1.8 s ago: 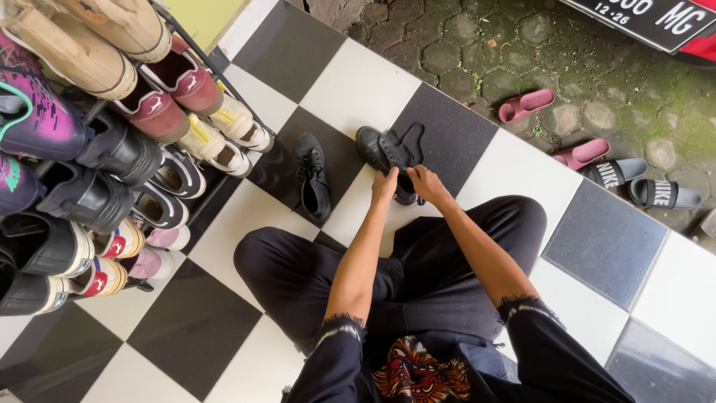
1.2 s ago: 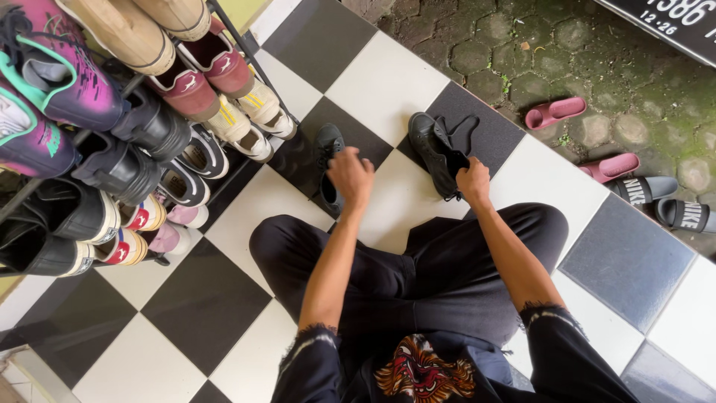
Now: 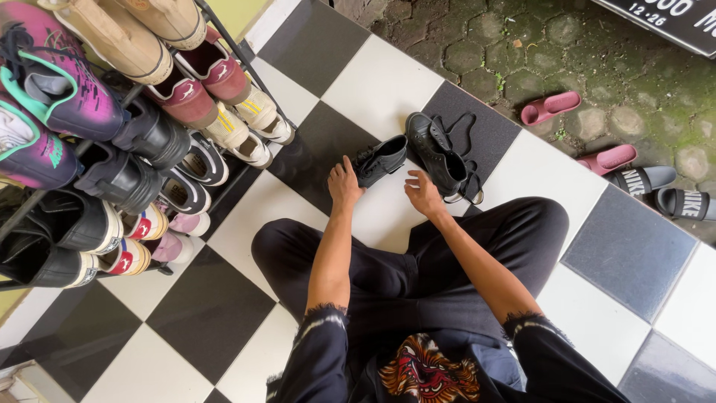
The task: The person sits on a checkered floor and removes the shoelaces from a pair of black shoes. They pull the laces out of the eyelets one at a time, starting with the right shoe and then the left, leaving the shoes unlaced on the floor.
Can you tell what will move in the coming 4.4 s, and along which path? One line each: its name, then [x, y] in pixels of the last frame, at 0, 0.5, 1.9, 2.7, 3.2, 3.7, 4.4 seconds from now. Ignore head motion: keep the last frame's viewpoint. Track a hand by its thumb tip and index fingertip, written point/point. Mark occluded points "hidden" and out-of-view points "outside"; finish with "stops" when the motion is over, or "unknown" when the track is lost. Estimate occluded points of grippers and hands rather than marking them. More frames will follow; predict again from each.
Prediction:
black lace-up sneaker: [374, 162] [386, 186] [389, 192] [390, 188] [388, 192] stops
left hand: [364, 189]/[342, 153] [402, 213]/[373, 195] [391, 179]/[386, 174] [355, 168]/[359, 166] [384, 167]/[393, 149] [373, 175]/[370, 163] [362, 173]/[362, 162]
right hand: [407, 188]/[412, 173] [400, 190]/[406, 176] [395, 173]/[398, 173] [404, 171]/[403, 174] [400, 178]/[406, 171] [383, 183]/[388, 176] [431, 162]/[428, 163]

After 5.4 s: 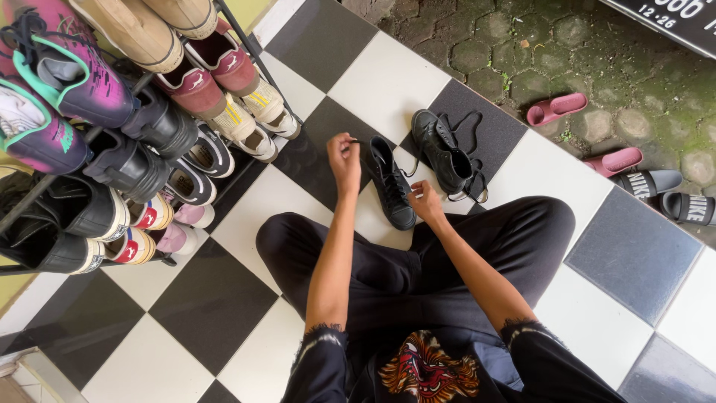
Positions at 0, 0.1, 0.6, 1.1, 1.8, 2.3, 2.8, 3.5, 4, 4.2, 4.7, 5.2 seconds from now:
left hand: [356, 143]/[354, 141] [340, 137]/[338, 137] [373, 164]/[370, 145] [389, 181]/[380, 179] [378, 172]/[373, 170] [369, 167]/[362, 168] [364, 164]/[358, 166] [362, 165]/[357, 166] [384, 175]/[370, 161] [379, 176]/[375, 159] [374, 180]/[373, 165] [372, 181]/[375, 165]
right hand: [409, 195]/[415, 186] [400, 202]/[415, 188] [400, 221]/[418, 180] [426, 206]/[425, 172] [402, 187]/[402, 189] [410, 199]/[412, 201] [414, 194]/[412, 202] [450, 185]/[446, 197] [403, 176]/[404, 173] [385, 171]/[384, 175] [407, 148]/[402, 151] [384, 170]/[385, 177]

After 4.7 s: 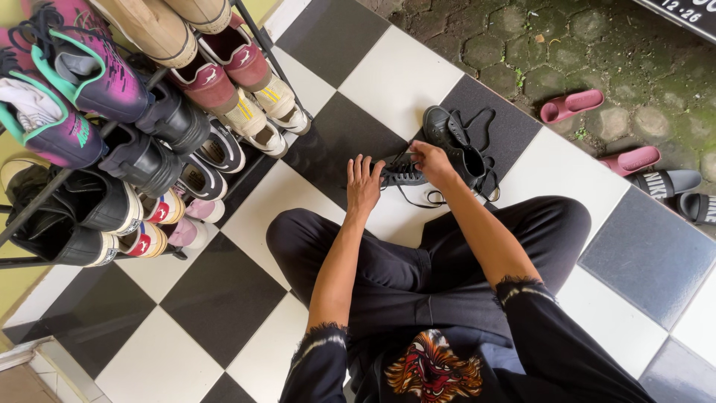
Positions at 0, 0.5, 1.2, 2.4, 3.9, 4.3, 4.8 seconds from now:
black lace-up sneaker: [396, 170] [396, 171] [394, 172] [405, 170] [397, 187] [396, 186] [402, 183]
left hand: [381, 177]/[381, 162] [380, 179]/[383, 162] [376, 180]/[382, 174] [402, 198]/[396, 185] [391, 179]/[391, 178] [401, 188]/[389, 187] [372, 165]/[369, 181]
right hand: [416, 145]/[410, 148] [392, 167]/[393, 175] [402, 165]/[402, 171] [416, 179]/[415, 176] [405, 187]/[408, 179] [402, 189]/[413, 175] [422, 193]/[425, 187]

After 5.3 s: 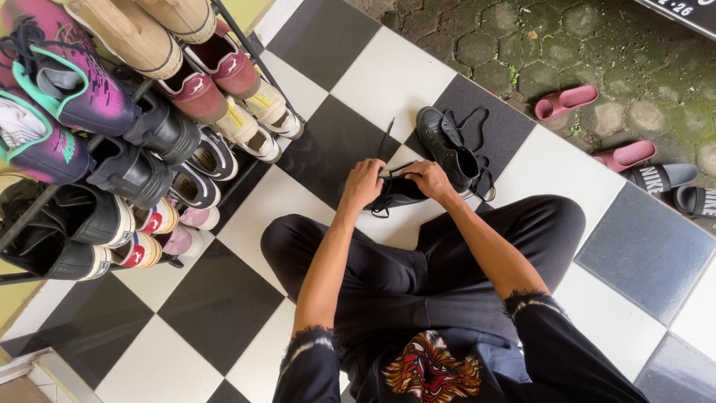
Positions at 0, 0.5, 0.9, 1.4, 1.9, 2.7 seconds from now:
black lace-up sneaker: [394, 189] [390, 188] [391, 188] [387, 178] [387, 177] [396, 179]
left hand: [381, 178]/[379, 164] [378, 181]/[374, 180] [376, 179]/[372, 181] [375, 177]/[371, 178] [376, 178]/[372, 179] [391, 182]/[383, 178]
right hand: [407, 176]/[403, 171] [387, 184]/[395, 180] [391, 187]/[393, 184] [416, 205]/[423, 196] [385, 173]/[387, 171] [409, 187]/[419, 187]

